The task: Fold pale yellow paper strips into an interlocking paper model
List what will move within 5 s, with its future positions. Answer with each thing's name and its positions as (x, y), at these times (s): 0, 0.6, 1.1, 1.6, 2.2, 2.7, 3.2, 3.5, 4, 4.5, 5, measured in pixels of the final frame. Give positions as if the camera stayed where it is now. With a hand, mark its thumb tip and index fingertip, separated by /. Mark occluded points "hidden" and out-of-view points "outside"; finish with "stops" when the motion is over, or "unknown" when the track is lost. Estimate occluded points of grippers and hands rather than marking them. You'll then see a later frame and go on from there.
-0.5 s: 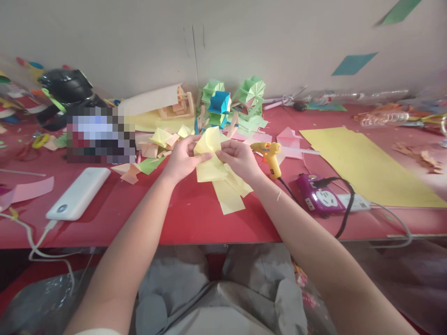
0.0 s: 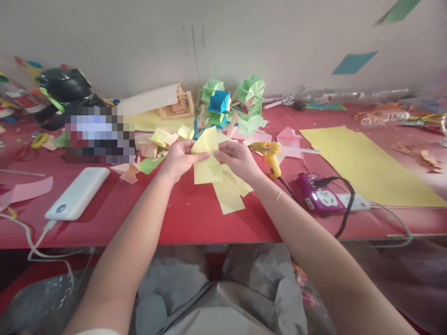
left hand: (213, 155)/(207, 148) (206, 150)/(198, 141) (203, 158)/(206, 140) (198, 158)/(204, 156) (200, 159)/(203, 159) (202, 146)/(196, 139) (204, 144)/(198, 140) (206, 145)/(200, 138) (203, 140)/(198, 138) (202, 139)/(197, 135) (205, 141)/(200, 146)
right hand: (210, 153)/(216, 153) (210, 158)/(214, 154) (213, 161)/(217, 154) (218, 161)/(210, 156) (220, 160)/(216, 155) (213, 158)/(216, 151) (212, 157)/(215, 152) (211, 158)/(214, 153) (209, 158)/(215, 155) (209, 158)/(214, 154) (224, 149)/(217, 149)

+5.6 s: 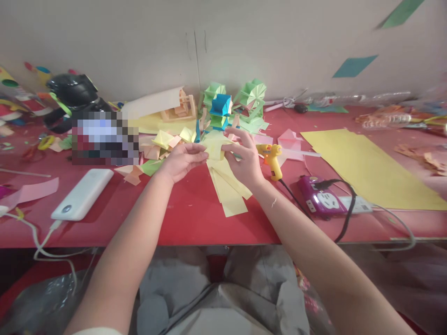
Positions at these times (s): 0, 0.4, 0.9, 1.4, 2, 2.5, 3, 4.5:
pale yellow folded paper model: (214, 146) (211, 145) (214, 147) (215, 152) (211, 169) (215, 165) (214, 155) (213, 155)
left hand: (210, 155)/(203, 148) (211, 155)/(196, 139) (216, 157)/(200, 131) (209, 146)/(201, 137) (218, 165)/(218, 161) (214, 162)/(214, 154) (211, 156)/(212, 149) (212, 161)/(207, 160)
right hand: (227, 148)/(218, 151) (220, 145)/(225, 143) (221, 147)/(224, 150) (223, 145)/(222, 146) (215, 155)/(221, 154) (227, 137)/(221, 148) (216, 152)/(217, 146) (215, 152)/(219, 154)

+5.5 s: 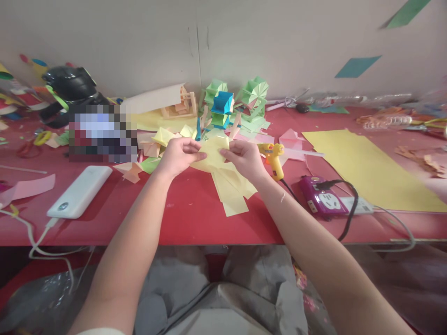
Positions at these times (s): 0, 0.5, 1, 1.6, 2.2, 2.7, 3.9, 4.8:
pale yellow folded paper model: (212, 154) (210, 162) (209, 163) (209, 167) (211, 168) (213, 167) stops
left hand: (211, 156)/(201, 150) (212, 153)/(210, 148) (211, 147)/(209, 146) (213, 153)/(213, 150) (212, 159)/(220, 152) (213, 163)/(221, 151) (212, 158)/(217, 153) (221, 149)/(214, 155)
right hand: (217, 151)/(221, 152) (222, 151)/(212, 145) (220, 157)/(210, 144) (212, 160)/(215, 158) (213, 158)/(216, 160) (212, 157)/(213, 159) (218, 149)/(223, 145) (219, 146)/(224, 154)

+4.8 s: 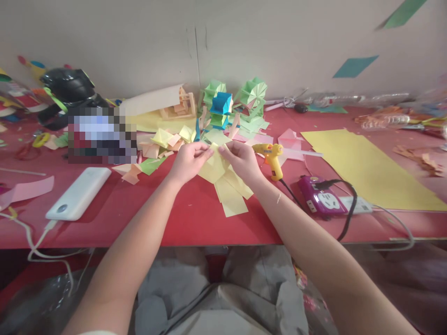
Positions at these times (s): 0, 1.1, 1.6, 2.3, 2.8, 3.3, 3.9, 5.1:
pale yellow folded paper model: (213, 165) (218, 151) (212, 161) (208, 172) (210, 170) (210, 171) (211, 172) (203, 140)
left hand: (220, 150)/(213, 155) (221, 161)/(216, 157) (214, 151)/(212, 151) (216, 155)/(213, 160) (217, 153)/(214, 159) (217, 154)/(214, 151) (219, 154)/(218, 151) (204, 138)/(200, 138)
right hand: (218, 146)/(223, 154) (219, 145)/(217, 145) (213, 156)/(211, 158) (215, 151)/(218, 158) (217, 150)/(223, 159) (216, 148)/(223, 158) (218, 152)/(222, 162) (230, 133)/(226, 151)

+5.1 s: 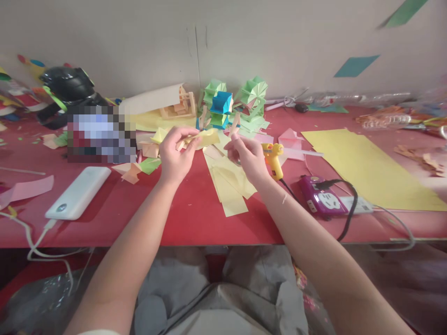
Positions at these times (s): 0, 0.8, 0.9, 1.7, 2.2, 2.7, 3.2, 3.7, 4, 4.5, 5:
pale yellow folded paper model: (203, 140) (208, 160) (209, 162) (208, 173) (206, 173) (207, 168) (208, 166) (210, 165) (210, 165) (211, 163) (213, 160)
left hand: (204, 137)/(200, 138) (214, 157)/(214, 146) (213, 159)/(217, 148) (207, 160)/(210, 161) (211, 165)/(212, 159) (211, 153)/(209, 151) (209, 152)/(208, 149) (211, 153)/(208, 151) (213, 153)/(209, 151) (214, 150)/(208, 150) (211, 151)/(210, 145)
right hand: (230, 133)/(226, 150) (211, 155)/(222, 165) (211, 156)/(221, 165) (208, 160)/(227, 169) (209, 160)/(226, 170) (210, 163)/(212, 160) (212, 159)/(214, 159) (216, 154)/(216, 155) (216, 154)/(217, 155) (217, 151)/(219, 151) (220, 147)/(224, 142)

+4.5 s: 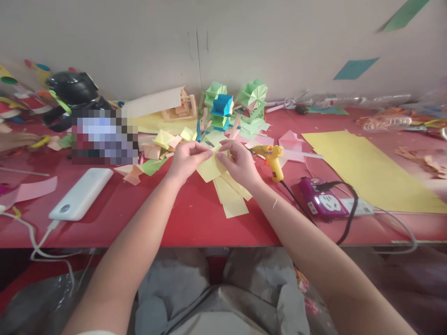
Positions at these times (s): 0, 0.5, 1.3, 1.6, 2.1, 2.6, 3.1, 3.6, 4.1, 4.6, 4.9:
left hand: (215, 152)/(209, 152) (212, 153)/(211, 146) (208, 152)/(210, 148) (209, 152)/(210, 148) (212, 152)/(210, 148) (216, 153)/(213, 150) (213, 151)/(211, 148) (214, 154)/(214, 150) (216, 156)/(217, 156) (216, 152)/(211, 151) (216, 152)/(211, 149)
right hand: (218, 153)/(220, 153) (221, 149)/(225, 144) (218, 149)/(220, 152) (219, 148)/(222, 153) (221, 145)/(224, 154) (223, 145)/(226, 152) (222, 143)/(224, 153) (222, 145)/(226, 156) (223, 148)/(226, 158) (217, 147)/(221, 159) (216, 149)/(224, 162)

